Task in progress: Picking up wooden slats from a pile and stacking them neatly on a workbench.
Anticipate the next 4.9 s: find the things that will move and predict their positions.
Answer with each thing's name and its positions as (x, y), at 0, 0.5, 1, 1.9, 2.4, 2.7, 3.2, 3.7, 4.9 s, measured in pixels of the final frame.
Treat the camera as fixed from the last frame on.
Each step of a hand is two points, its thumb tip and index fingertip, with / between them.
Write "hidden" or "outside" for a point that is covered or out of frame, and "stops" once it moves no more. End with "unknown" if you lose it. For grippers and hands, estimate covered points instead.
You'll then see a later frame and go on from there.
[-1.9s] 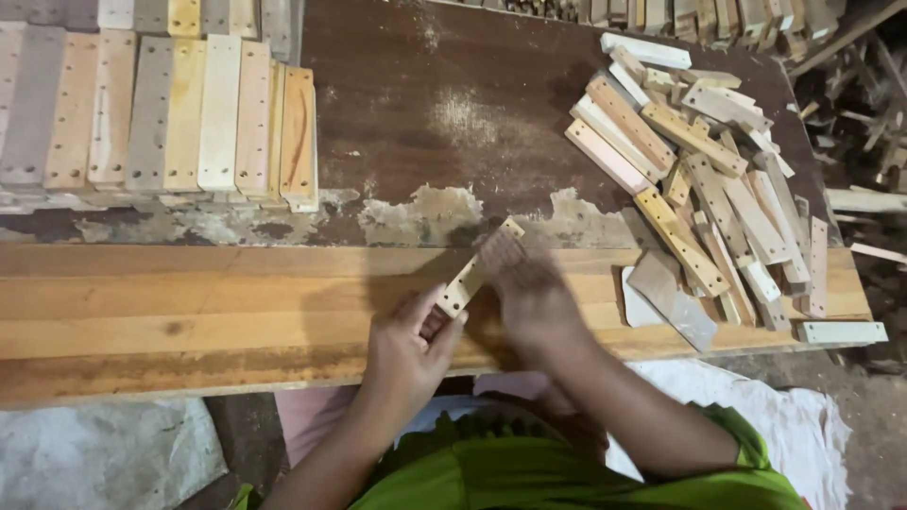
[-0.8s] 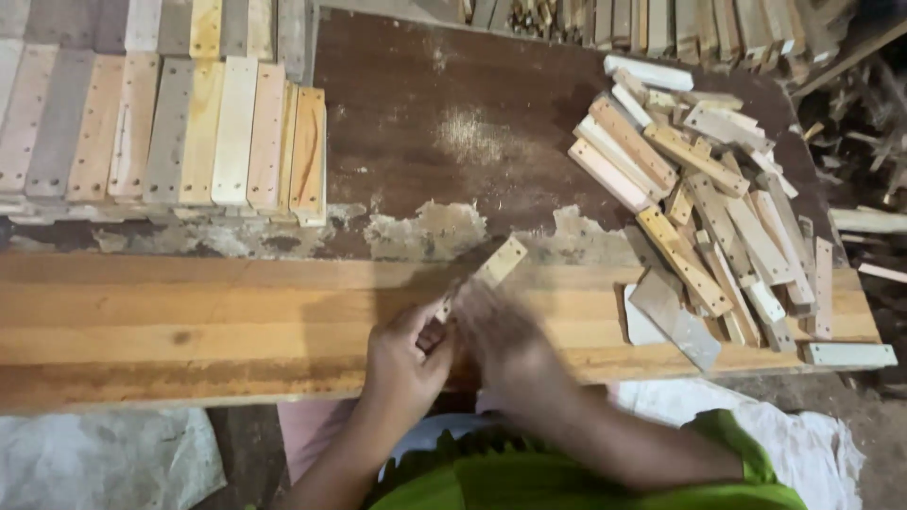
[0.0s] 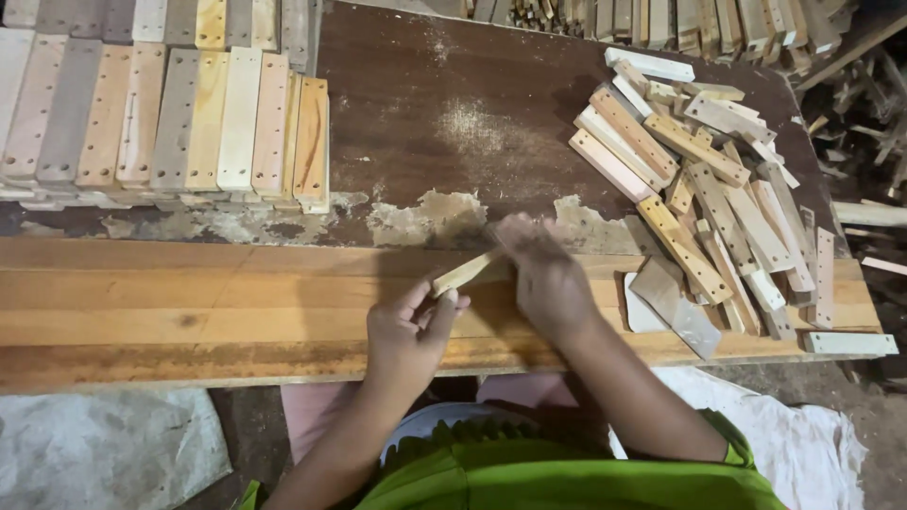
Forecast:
pale yellow wooden slat: (473, 268) (487, 272) (486, 270) (494, 279) (486, 267) (484, 275) (478, 261) (475, 267) (487, 271)
small piece of sandpaper: (506, 238) hidden hidden (526, 245) hidden hidden hidden (508, 230) hidden
left hand: (450, 302)/(452, 287) (456, 308)/(459, 296) (464, 305)/(471, 294) (482, 327)/(469, 285) (465, 315)/(456, 277) (461, 312)/(457, 275) (457, 307)/(453, 277) (464, 310)/(447, 277) (462, 312)/(461, 301)
right hand: (519, 267)/(491, 239) (495, 305)/(468, 266) (476, 330)/(450, 281) (546, 268)/(528, 236) (490, 337)/(477, 288) (472, 354)/(467, 292) (477, 332)/(458, 282) (495, 286)/(486, 236) (513, 280)/(507, 242)

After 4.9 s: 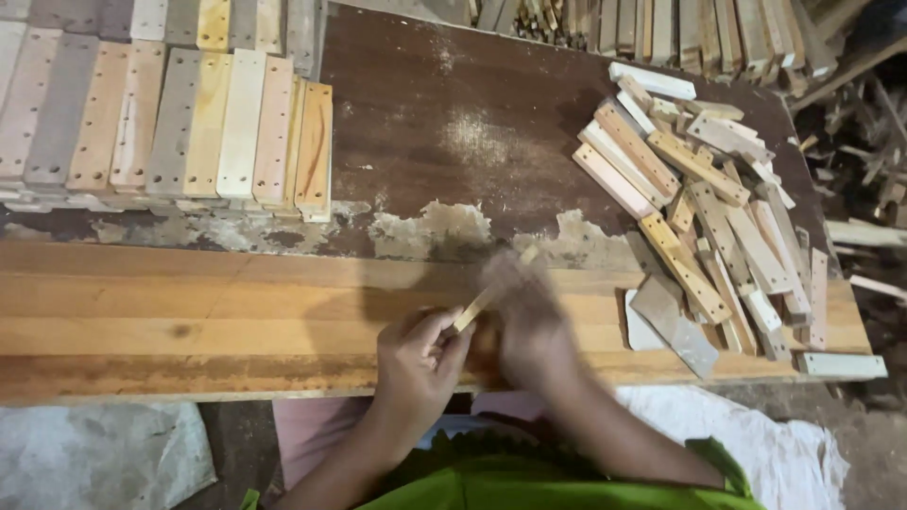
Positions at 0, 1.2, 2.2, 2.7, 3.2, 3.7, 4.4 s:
pale yellow wooden slat: (492, 290) (306, 139) stops
pale pink wooden slat: (612, 180) (612, 180) (612, 180) (604, 205) (520, 290) (500, 303) (496, 289)
small piece of sandpaper: hidden (357, 139) (591, 267) (636, 268) (548, 273) (531, 259) hidden
left hand: (465, 331)/(465, 320) (329, 228)/(281, 202) (566, 216)/(574, 190) (580, 218)/(578, 202) (503, 327)/(484, 289) (479, 334)/(441, 276) (470, 336)/(435, 276)
right hand: (516, 298)/(511, 260) (315, 106)/(344, 111) (587, 285)/(566, 230) (637, 278)/(651, 275) (569, 297)/(553, 265) (546, 296)/(528, 254) (518, 311)/(511, 258)

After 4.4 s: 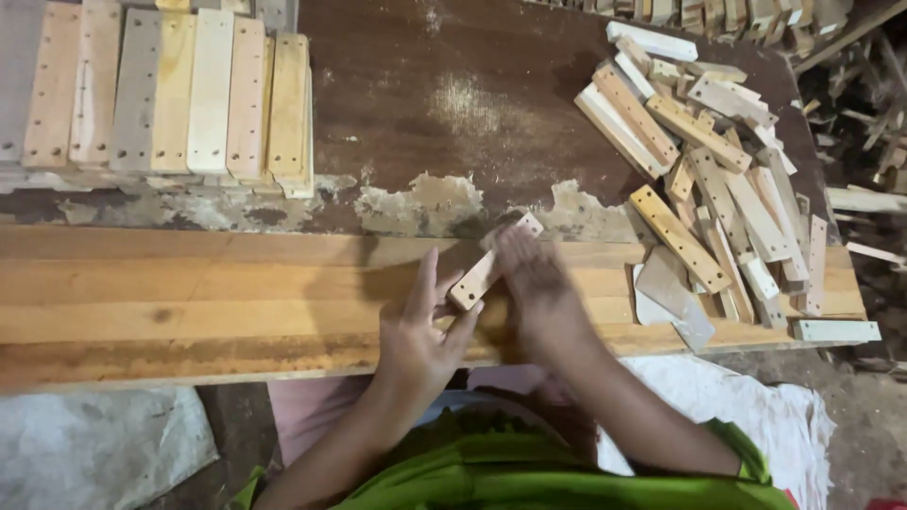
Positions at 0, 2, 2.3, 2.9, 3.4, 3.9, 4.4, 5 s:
pale pink wooden slat: (495, 262) (490, 256) (482, 256) (484, 254) (476, 253) (491, 256) (492, 263) (485, 258)
left hand: (468, 311)/(431, 250) (452, 311)/(403, 235) (457, 303)/(408, 237) (457, 302)/(414, 238) (466, 286)/(448, 251) (452, 301)/(460, 297) (461, 297)/(468, 286) (469, 307)/(456, 273)
right hand: (517, 286)/(509, 231) (483, 315)/(469, 266) (497, 282)/(484, 246) (505, 287)/(493, 238) (521, 250)/(516, 218) (488, 312)/(465, 263) (513, 266)/(493, 228) (537, 246)/(524, 207)

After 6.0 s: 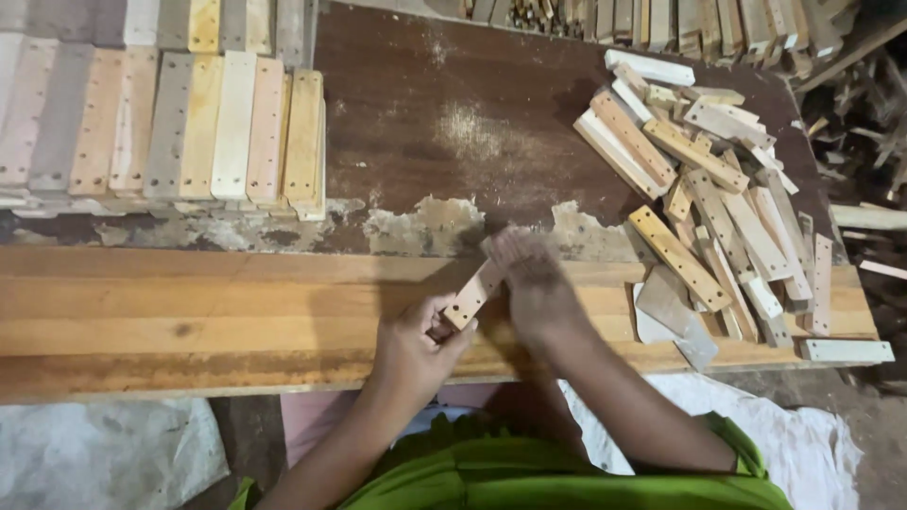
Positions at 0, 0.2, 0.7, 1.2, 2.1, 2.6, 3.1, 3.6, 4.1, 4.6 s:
pale pink wooden slat: (482, 285) (480, 279) (486, 285) (482, 271) (481, 280) (479, 262) (352, 137) (279, 120) (293, 119) (293, 119)
small piece of sandpaper: (499, 251) hidden hidden hidden (512, 237) (537, 222) (427, 178) (351, 144) (502, 220) (581, 256)
left hand: (475, 323)/(457, 302) (462, 315)/(448, 296) (449, 317)/(447, 308) (448, 313)/(446, 299) (460, 313)/(449, 309) (451, 307)/(436, 305) (338, 200)/(334, 203) (298, 212)/(283, 200) (479, 243)/(471, 210) (618, 124)/(625, 109)
right hand: (500, 290)/(491, 253) (500, 319)/(471, 271) (493, 357)/(445, 308) (472, 316)/(455, 279) (544, 271)/(508, 229) (558, 251)/(533, 221) (370, 123)/(386, 136) (303, 108)/(314, 112) (501, 175)/(492, 167) (584, 259)/(589, 249)

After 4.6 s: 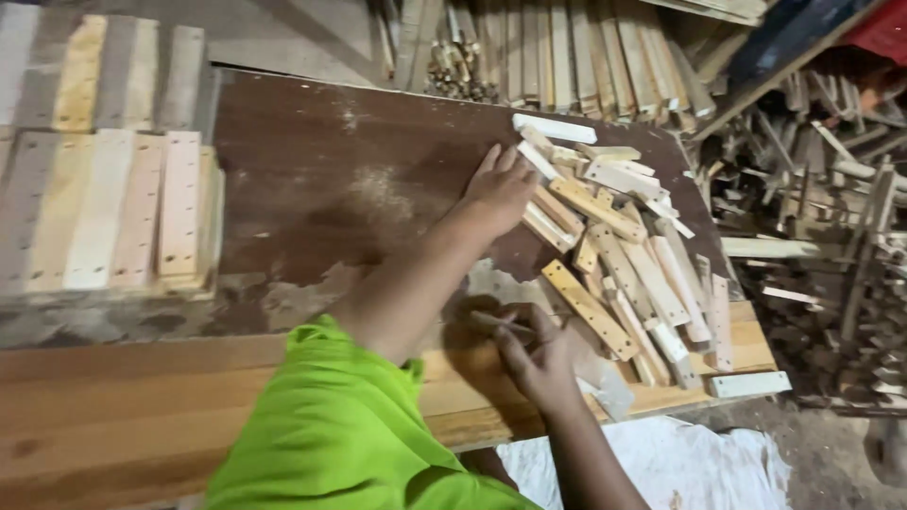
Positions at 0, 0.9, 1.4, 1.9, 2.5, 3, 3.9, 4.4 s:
orange-brown wooden slat: (554, 207) (403, 355) (386, 362) (379, 360) (385, 353) (380, 348) (377, 351) (396, 353)
white wooden slat: (543, 224) (517, 238) stops
small piece of sandpaper: (499, 324) (470, 324) (418, 329) (441, 307) hidden hidden (422, 298) hidden
left hand: (530, 191)/(536, 177) (384, 388)/(381, 348) (368, 406)/(356, 365) (359, 405)/(345, 369) (351, 406)/(347, 362) (353, 402)/(346, 361) (363, 399)/(348, 363) (351, 401)/(349, 399)
right hand: (501, 329)/(506, 317) (482, 340)/(472, 309) (420, 360)/(402, 329) (458, 346)/(434, 303) (398, 420)/(364, 370) (408, 385)/(379, 345) (420, 358)/(403, 303) (387, 422)/(354, 377)

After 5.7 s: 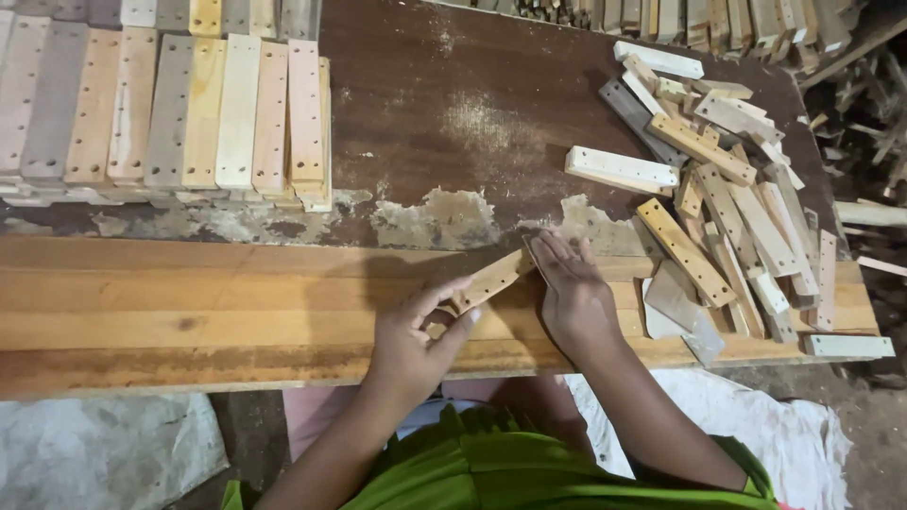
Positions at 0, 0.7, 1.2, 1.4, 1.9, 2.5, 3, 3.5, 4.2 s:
orange-brown wooden slat: (495, 279) (492, 273) (485, 270) (482, 273) (491, 276) (484, 280) (495, 274) (494, 269) (464, 264)
small piece of sandpaper: (534, 251) (524, 247) (516, 244) (512, 243) (514, 239) (515, 235) hidden hidden (541, 204)
left hand: (472, 319)/(462, 278) (467, 319)/(461, 288) (459, 320)/(445, 303) (459, 321)/(437, 292) (455, 323)/(424, 274) (464, 316)/(430, 275) (455, 320)/(447, 308) (453, 318)/(444, 323) (440, 307)/(430, 286)
right hand: (549, 271)/(530, 238) (502, 326)/(472, 292) (500, 308)/(495, 256) (521, 287)/(497, 244) (479, 320)/(445, 291) (522, 267)/(496, 231) (497, 323)/(462, 288) (488, 332)/(463, 285) (564, 217)/(551, 185)

